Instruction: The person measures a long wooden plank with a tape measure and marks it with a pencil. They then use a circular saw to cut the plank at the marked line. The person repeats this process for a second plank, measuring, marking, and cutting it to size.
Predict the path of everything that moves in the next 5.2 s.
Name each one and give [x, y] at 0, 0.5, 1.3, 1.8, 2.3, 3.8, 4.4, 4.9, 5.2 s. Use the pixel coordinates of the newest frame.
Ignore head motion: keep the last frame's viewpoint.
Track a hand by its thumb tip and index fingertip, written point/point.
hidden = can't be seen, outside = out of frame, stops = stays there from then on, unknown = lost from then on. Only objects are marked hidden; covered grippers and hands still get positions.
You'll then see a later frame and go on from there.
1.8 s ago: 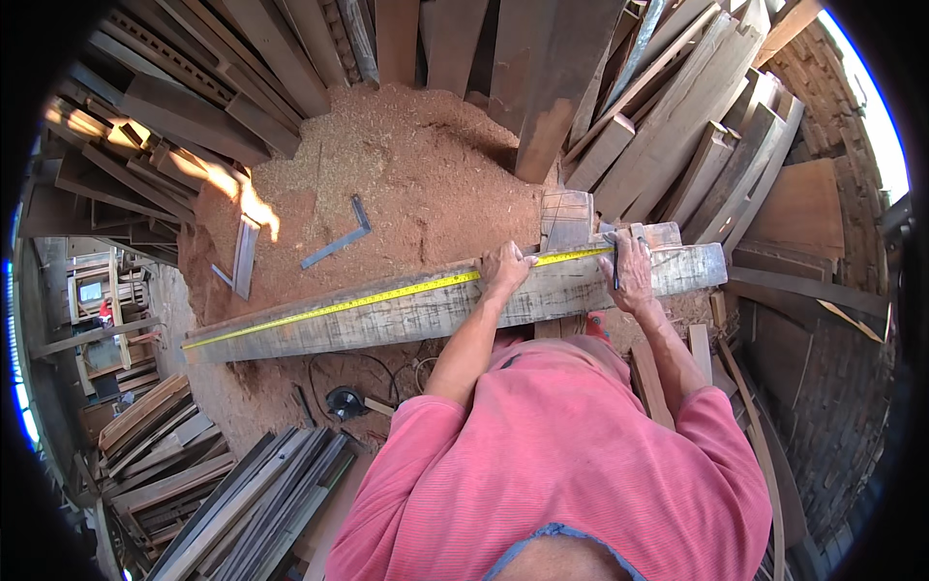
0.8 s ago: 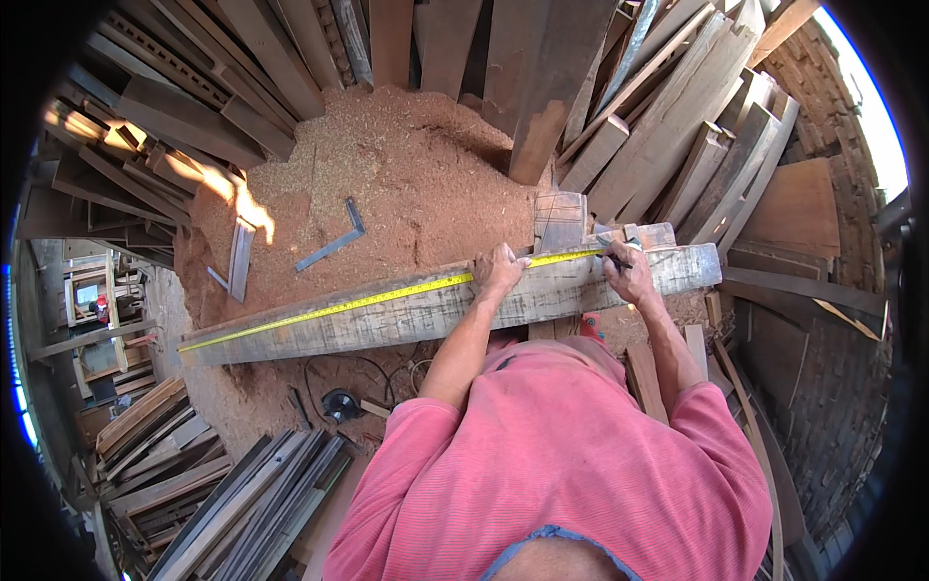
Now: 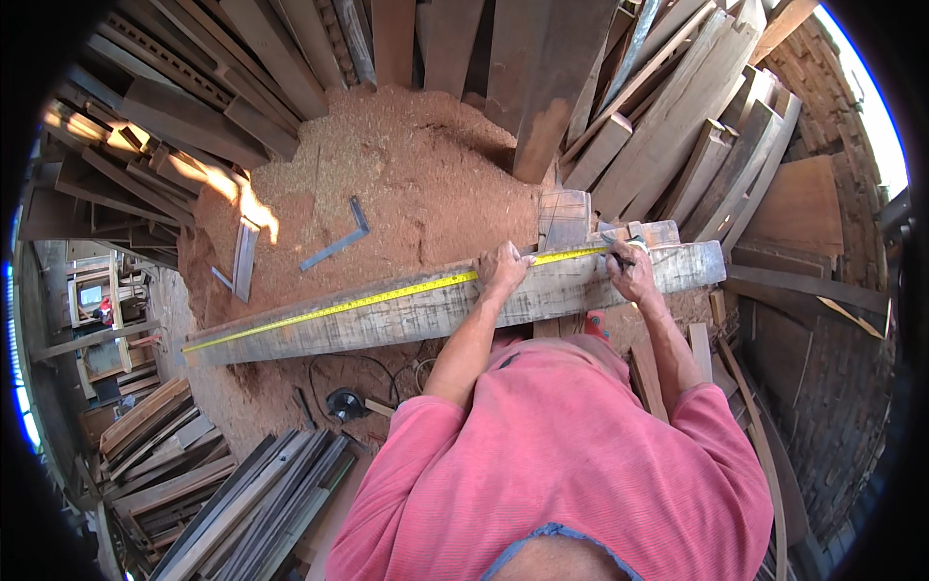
yellow tape measure: [630, 247] [625, 252] [622, 248] [554, 336] [548, 339] [517, 305] [445, 274] [366, 188] [351, 192]
black pencil: [615, 254] [618, 245] [627, 228] [588, 269] [545, 311] hidden hidden [379, 182] [363, 168]
left hand: [533, 261]/[514, 262] [532, 262]/[514, 259] [503, 328]/[474, 292] [416, 339]/[433, 334] [349, 339]/[359, 336] [487, 281]/[499, 282] [356, 253]/[349, 239] [358, 264]/[357, 253] [346, 275]/[348, 268]
right hand: [609, 259]/[611, 256] [615, 264]/[620, 237] [628, 261]/[615, 236] [551, 350]/[547, 332] [543, 353]/[532, 337] [505, 318]/[515, 296] [436, 283]/[455, 270] [372, 192]/[389, 165] [421, 221]/[429, 204]

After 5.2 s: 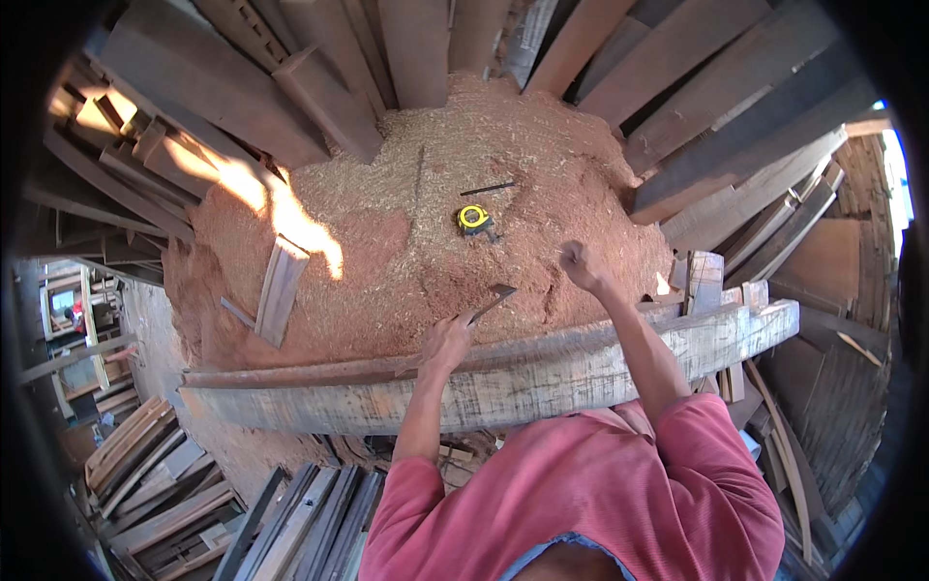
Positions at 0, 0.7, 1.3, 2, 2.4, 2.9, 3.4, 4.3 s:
yellow tape measure: [472, 219] [472, 219] [472, 219] [472, 219] [472, 219] [472, 219] [472, 219] [523, 271]
black pencil: [488, 187] [488, 187] [488, 187] [488, 187] [488, 187] [488, 187] [488, 187] [574, 267]
steel try square: [485, 308] [675, 358] [612, 302] [419, 243] stops
left hand: [472, 329]/[469, 319] [642, 348]/[637, 343] [586, 323]/[579, 327] [533, 301]/[515, 268] [598, 347]/[590, 322] [601, 343]/[591, 328] [470, 276]/[452, 263] [543, 277]/[509, 269]
right hand: [562, 265]/[565, 242] [669, 376]/[667, 363] [684, 365]/[686, 355] [673, 359]/[681, 353] [688, 354]/[690, 348] [681, 316]/[681, 310] [534, 211]/[527, 195] [570, 274]/[568, 280]

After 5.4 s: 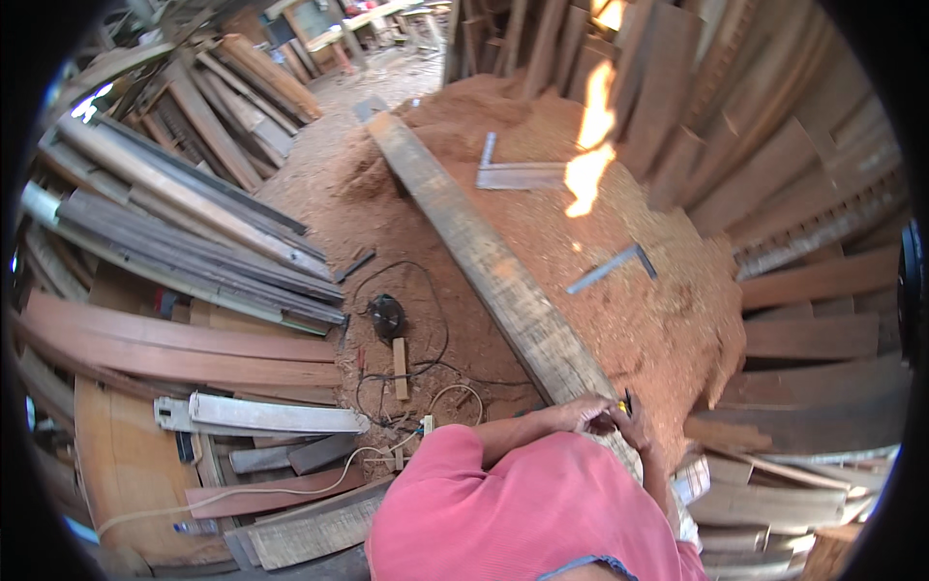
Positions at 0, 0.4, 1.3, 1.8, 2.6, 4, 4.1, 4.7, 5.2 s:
yellow tape measure: [624, 407] [622, 430] [618, 434] [570, 363] [543, 339] [677, 518] [679, 521] [693, 532] [690, 532]
black pencil: [630, 401] hidden hidden hidden hidden [687, 509] [689, 510] [703, 520] [701, 522]
left hand: [617, 404]/[618, 414] [569, 366]/[573, 368] [473, 274]/[478, 277] [541, 324]/[543, 331] [493, 276]/[496, 279] [580, 387]/[579, 384] [581, 388]/[579, 385] [601, 410]/[603, 393] [654, 477]/[655, 472]
right hand: [609, 408]/[620, 401] [619, 441]/[621, 430] [614, 440]/[613, 433] [565, 367]/[571, 357] [533, 340]/[541, 345] [660, 524]/[675, 519] [663, 525]/[678, 521] [678, 535]/[691, 531] [674, 534]/[692, 527]

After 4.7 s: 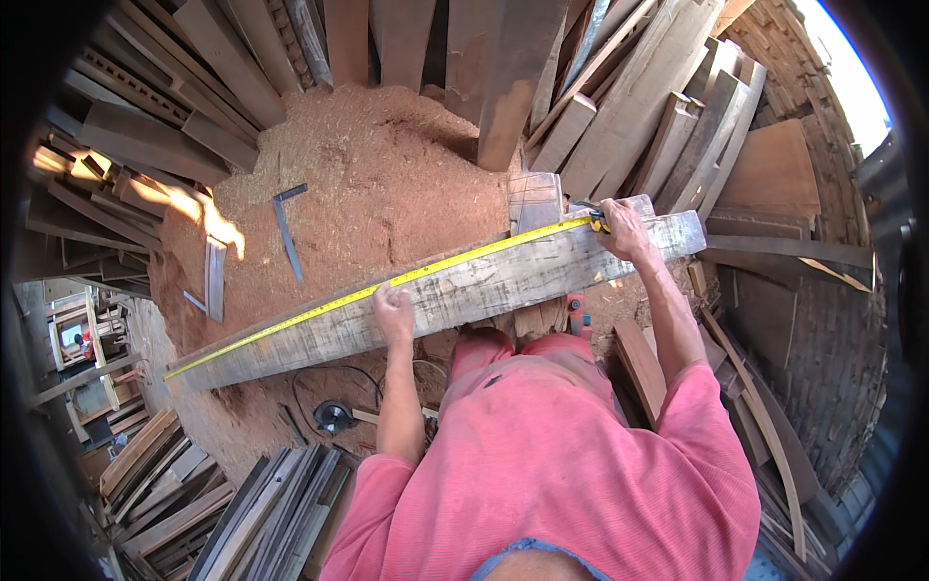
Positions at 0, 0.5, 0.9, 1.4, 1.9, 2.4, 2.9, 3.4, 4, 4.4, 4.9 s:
black pencil: [588, 206] [591, 208] [639, 206] [604, 229] [597, 235] [597, 242] [597, 240] [598, 239] [591, 240] [576, 250] [591, 238]
left hand: [403, 291]/[388, 283] [508, 245]/[502, 243] stops
right hand: [601, 235]/[605, 217] [599, 237]/[603, 210] [615, 201]/[620, 202] [595, 230]/[596, 225] [585, 238]/[585, 232] [586, 242]/[585, 235] [585, 240]/[585, 236] [586, 241]/[585, 236] [578, 242]/[575, 235] [571, 249]/[568, 242] [584, 240]/[583, 235]

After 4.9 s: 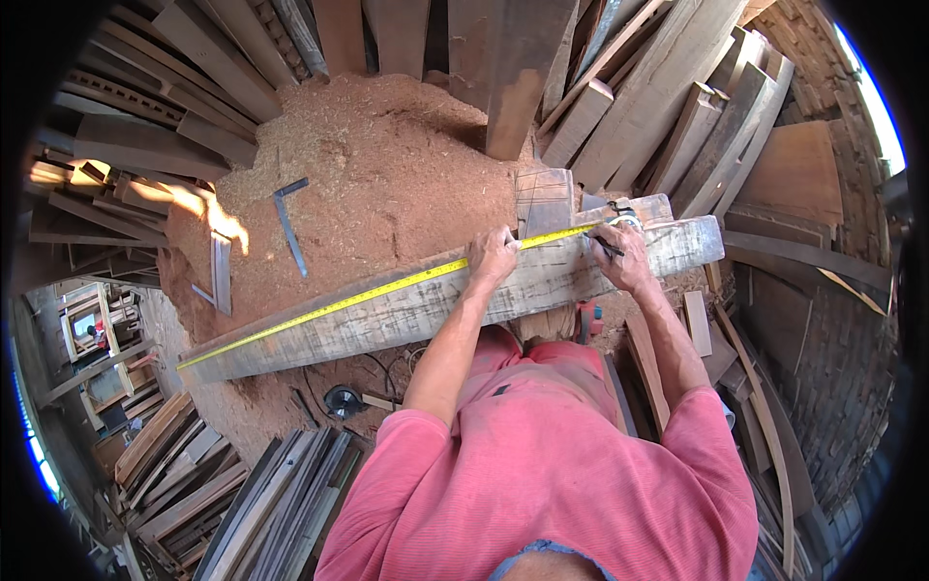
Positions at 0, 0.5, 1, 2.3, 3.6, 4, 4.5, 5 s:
yellow tape measure: [626, 224] [618, 228] [525, 326] [364, 256] [341, 189] stops
black pencil: [604, 243] [621, 212] hidden hidden hidden hidden hidden hidden
left hand: [517, 245]/[509, 244] [521, 245]/[512, 240] [455, 354]/[447, 345] [349, 387]/[337, 377] [356, 390]/[361, 378] [417, 447]/[422, 443] [443, 408]/[449, 404] [393, 436]/[401, 430]
right hand: [596, 245]/[595, 239] [615, 249]/[611, 216] [518, 350]/[504, 327] [347, 289]/[349, 277] [377, 388]/[364, 396] [349, 383]/[344, 381] [321, 393]/[321, 388] [286, 373]/[284, 371]

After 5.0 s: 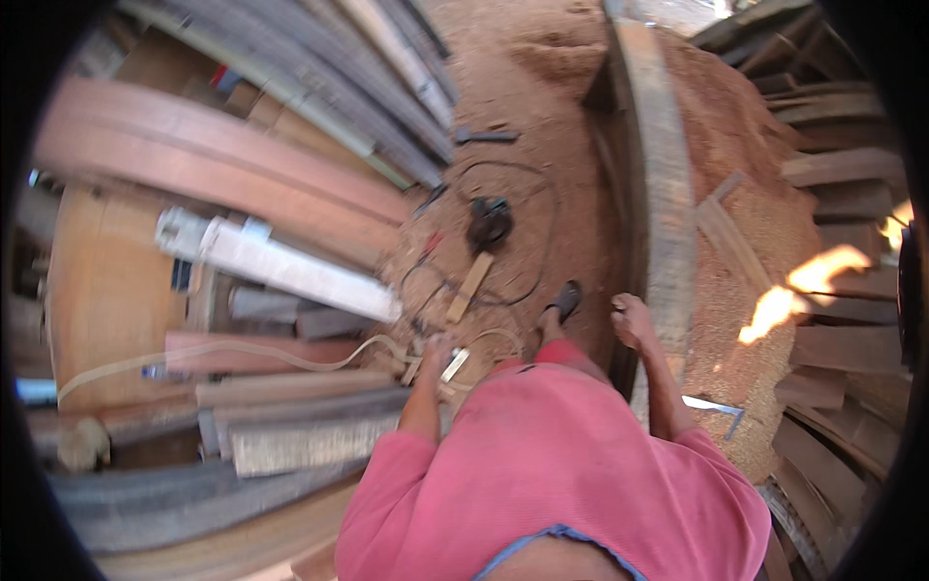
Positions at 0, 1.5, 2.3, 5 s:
wooden saw guide with crosspiece: [732, 244] [725, 257] [705, 334] hidden
left hand: [451, 335]/[453, 342] [701, 223]/[713, 220] [701, 307]/[698, 304] unknown
right hand: [618, 316]/[617, 303] [653, 222]/[651, 229] [477, 256]/[474, 254] [504, 213]/[503, 219]

